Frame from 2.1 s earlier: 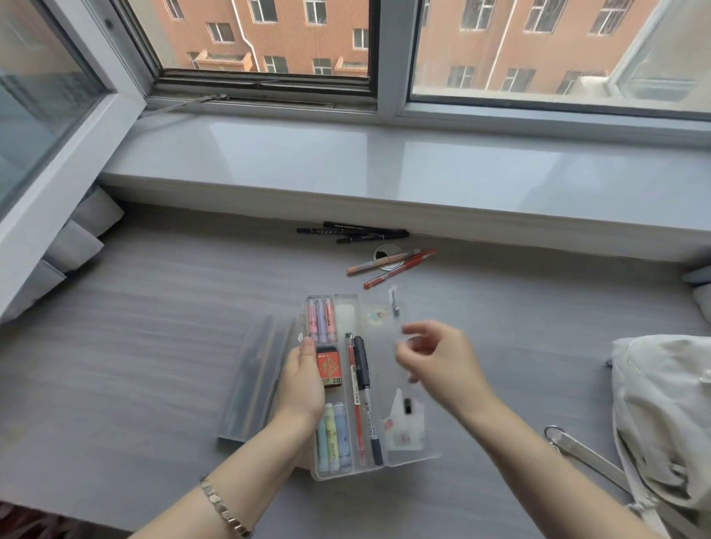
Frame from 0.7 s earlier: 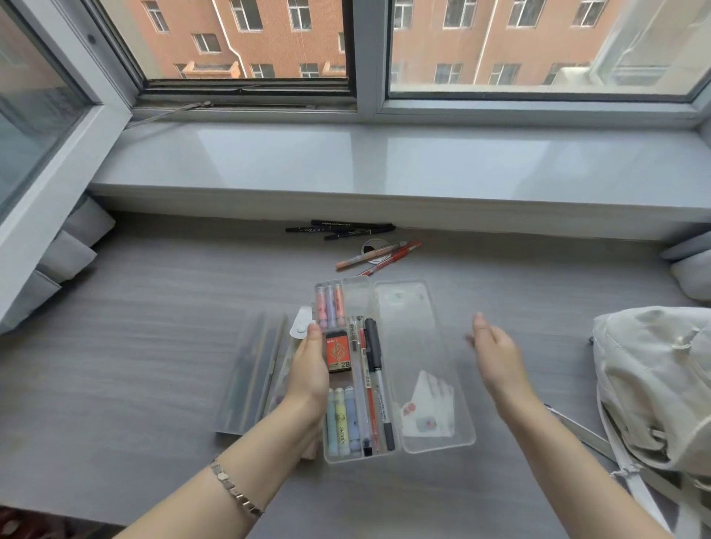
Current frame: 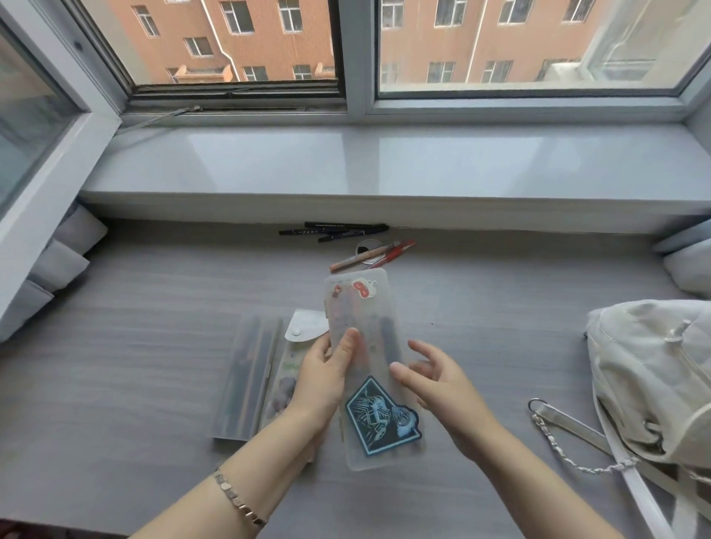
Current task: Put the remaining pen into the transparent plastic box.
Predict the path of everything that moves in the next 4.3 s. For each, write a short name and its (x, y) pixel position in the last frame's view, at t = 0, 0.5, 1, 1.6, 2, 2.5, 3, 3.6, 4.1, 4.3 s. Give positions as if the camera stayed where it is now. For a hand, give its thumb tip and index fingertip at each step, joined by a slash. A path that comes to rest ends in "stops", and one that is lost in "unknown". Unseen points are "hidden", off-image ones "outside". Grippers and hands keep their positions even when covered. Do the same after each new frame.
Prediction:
clear plastic pen box with stickers: (372, 370) (374, 373) (368, 369) (323, 333) (306, 327) (333, 342) (341, 342) (304, 326) (316, 348) (337, 369)
red and peach pens: (374, 257) (374, 257) (374, 257) (380, 246) (394, 280) (349, 276) (345, 341) (318, 326) (331, 350) (352, 375)
bunch of black marker pens: (337, 230) (337, 230) (337, 230) (337, 230) (337, 230) (337, 230) (337, 230) (321, 233) (365, 237) (412, 292)
left hand: (359, 330)/(363, 332) (364, 313)/(377, 332) (346, 303)/(378, 323) (283, 274)/(296, 291) (267, 273)/(286, 290) (297, 281)/(310, 297) (307, 278)/(319, 296) (277, 269)/(294, 284) (290, 284)/(307, 299) (316, 297)/(327, 312)
right hand: (382, 370)/(394, 343) (365, 372)/(375, 343) (412, 328)/(409, 343) (390, 243)/(391, 231) (396, 261)/(398, 256) (342, 272)/(348, 202) (339, 305)/(344, 302) (333, 231)/(330, 223) (376, 247)/(368, 236) (407, 291)/(381, 294)

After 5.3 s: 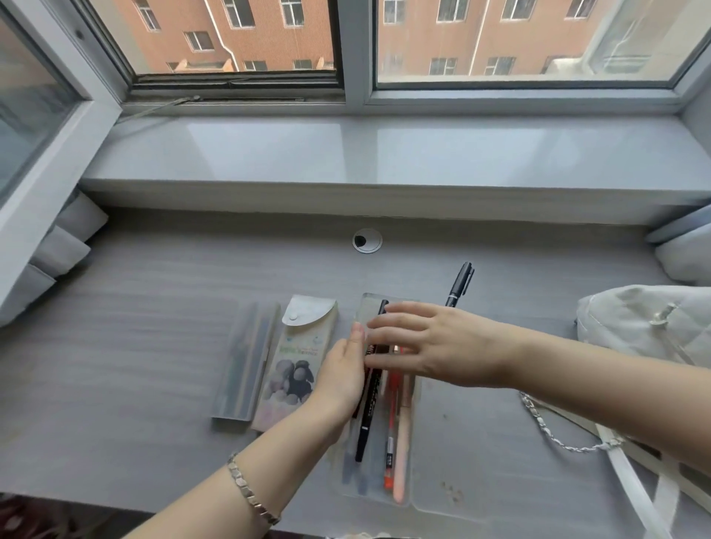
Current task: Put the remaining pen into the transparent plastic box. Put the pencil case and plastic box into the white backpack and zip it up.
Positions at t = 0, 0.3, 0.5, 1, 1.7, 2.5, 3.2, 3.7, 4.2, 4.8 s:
clear plastic pen box with stickers: (378, 400) (377, 397) (379, 397) (379, 389) (377, 376) (380, 370) (383, 367) (384, 381) (375, 373) (397, 379)
red and peach pens: (398, 422) (398, 412) (400, 417) (398, 409) (399, 387) (406, 402) (396, 383) (400, 392) hidden hidden
bunch of black marker pens: (373, 380) (369, 380) (372, 382) (373, 389) (373, 398) (372, 387) (369, 387) (375, 395) hidden hidden
white quilted backpack: (653, 339) (653, 339) (653, 339) (653, 339) (653, 339) (653, 339) (653, 339) (653, 339) (653, 339) (681, 363)
left hand: (353, 318)/(368, 323) (348, 321)/(363, 335) (352, 320)/(363, 333) (348, 315)/(357, 324) (347, 308)/(361, 324) (348, 301)/(362, 312) (335, 307)/(383, 328) (377, 345)/(380, 339) (359, 329)/(364, 331) (509, 349)/(514, 362)
right hand: (397, 334)/(366, 340) (441, 209)/(432, 220) (380, 297)/(373, 297) (366, 333)/(377, 336) (454, 275)/(413, 285) (360, 339)/(377, 310) (428, 333)/(409, 329) (397, 358)/(386, 356) (379, 346)/(394, 368) (640, 362)/(642, 335)

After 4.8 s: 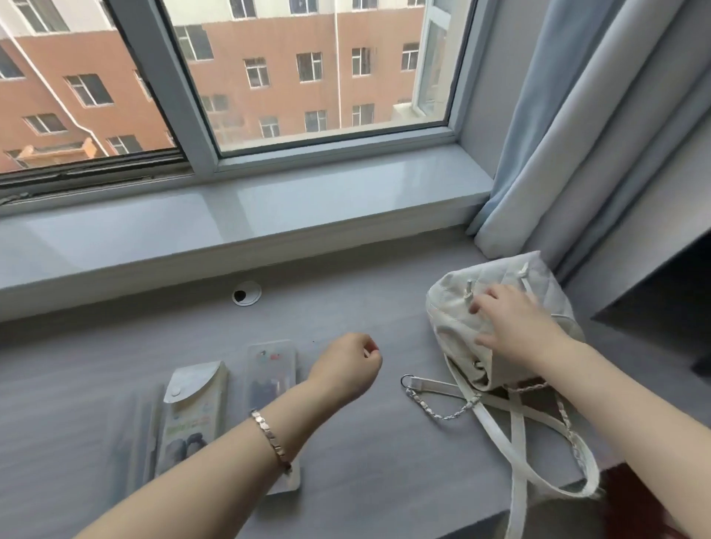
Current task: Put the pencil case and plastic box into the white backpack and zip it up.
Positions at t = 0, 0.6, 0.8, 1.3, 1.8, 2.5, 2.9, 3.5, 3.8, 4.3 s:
white quilted backpack: (500, 320) (460, 336) (379, 359) (351, 373) (352, 377) (363, 370) (364, 369) (354, 377) (365, 364) (356, 354)
left hand: (369, 352)/(377, 362) (423, 349)/(421, 340) (376, 334)/(365, 336) (327, 363)/(316, 380) (328, 365)/(312, 386) (348, 443)/(342, 372) (343, 423)/(348, 367) (335, 415)/(348, 382) (351, 359)/(342, 372) (313, 278)/(305, 292)
right hand: (462, 329)/(461, 308) (436, 354)/(445, 336) (363, 364)/(367, 345) (360, 388)/(371, 383) (358, 386)/(352, 387) (389, 499)/(404, 490) (358, 393)/(393, 374) (335, 289)/(361, 261) (358, 419)/(348, 401) (415, 449)/(395, 429)

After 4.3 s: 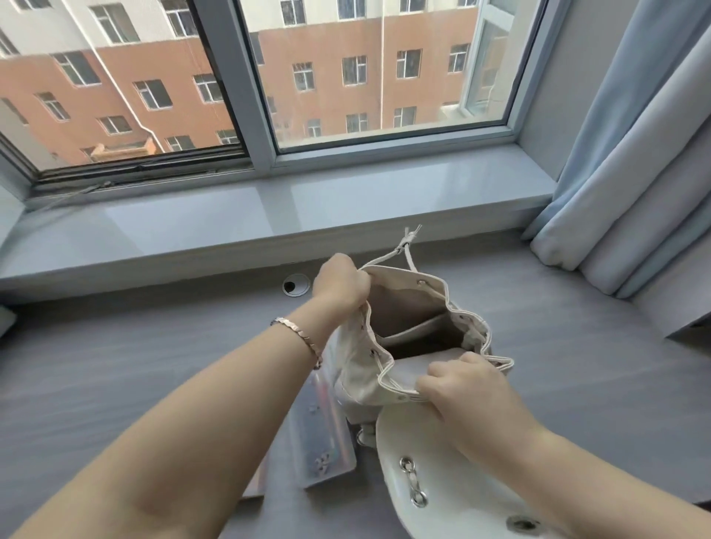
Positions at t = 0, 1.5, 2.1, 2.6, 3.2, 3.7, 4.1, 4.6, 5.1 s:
clear plastic pen box with stickers: (320, 422) (420, 314) (394, 373) (381, 385) (412, 391) stops
white printed pencil case with snap flap: (257, 476) (257, 476) (257, 476) (240, 424) (265, 385) (357, 386) (379, 384) (380, 384) (386, 376)
white quilted backpack: (413, 350) (433, 384) (445, 389) (420, 402) (422, 392) (428, 401) stops
left hand: (366, 273)/(358, 286) (376, 342)/(372, 334) (342, 368)/(375, 317) (290, 377)/(293, 357) (295, 389)/(273, 329) (360, 414)/(416, 338) (382, 416)/(370, 339) (368, 405)/(377, 339) (369, 370)/(400, 337)
right hand: (469, 454)/(451, 430) (416, 285)/(410, 278) (415, 374)/(409, 349) (379, 376)/(365, 355) (377, 339)/(366, 348) (402, 330)/(385, 331) (419, 362)/(416, 353) (435, 382)/(427, 376) (433, 395)/(417, 347)

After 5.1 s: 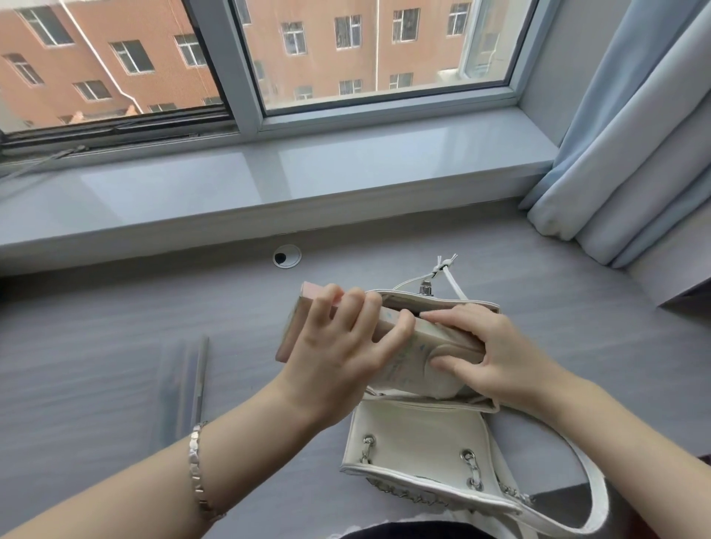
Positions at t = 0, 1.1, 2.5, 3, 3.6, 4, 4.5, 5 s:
white printed pencil case with snap flap: (380, 345) (393, 320) (390, 331) (401, 330) hidden hidden hidden hidden
slim gray translucent plastic box: (179, 395) (179, 395) (179, 395) (186, 397) (422, 333) (462, 336) (460, 338) (444, 382)
white quilted backpack: (422, 372) (438, 363) (436, 352) (432, 353) (447, 358) (440, 354) (440, 351) (447, 380)
left hand: (363, 338)/(394, 305) (365, 314)/(384, 333) (342, 334)/(377, 296) (220, 392)/(171, 364) (411, 360)/(435, 293) (446, 356)/(466, 323) (439, 361)/(443, 341) (393, 361)/(413, 348)
right hand: (428, 363)/(412, 315) (421, 340)/(440, 315) (395, 330)/(389, 316) (424, 301)/(412, 297) (453, 295)/(446, 303) (487, 286)/(475, 275) (492, 307)/(495, 290) (434, 289)/(462, 322)

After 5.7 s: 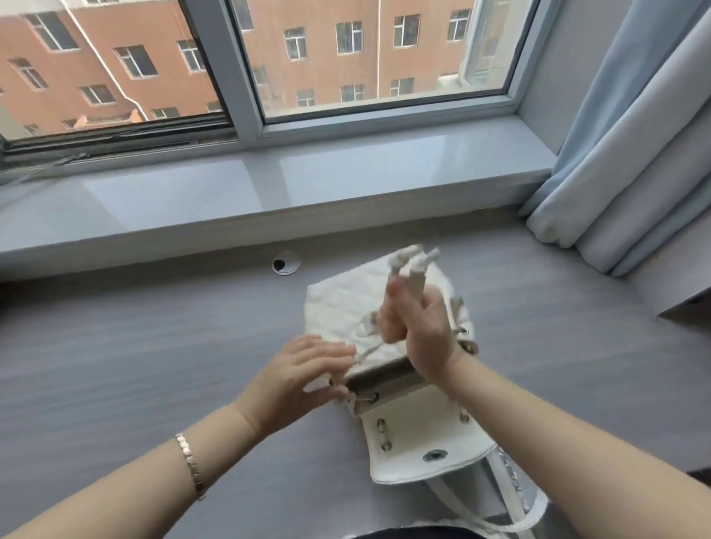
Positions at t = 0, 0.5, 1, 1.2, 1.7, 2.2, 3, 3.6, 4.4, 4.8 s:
white quilted backpack: (389, 339) (392, 354) (391, 355) (396, 356) (392, 362) (393, 366) (388, 366) (387, 358) stops
left hand: (352, 372)/(354, 353) (356, 412)/(461, 364) (368, 410)/(446, 358) (415, 371)/(420, 347) (467, 383)/(431, 378) (454, 334)/(415, 353) (430, 330)/(395, 354) (399, 346)/(380, 313) (411, 354)/(396, 364) (410, 371)/(401, 357)
right hand: (386, 271)/(404, 324) (397, 375)/(415, 413) (387, 403)/(420, 437) (403, 390)/(434, 427) (416, 381)/(414, 416) (403, 366)/(399, 362) (392, 394)/(407, 403) (396, 373)/(415, 375) (406, 386)/(402, 368) (403, 382)/(408, 361)

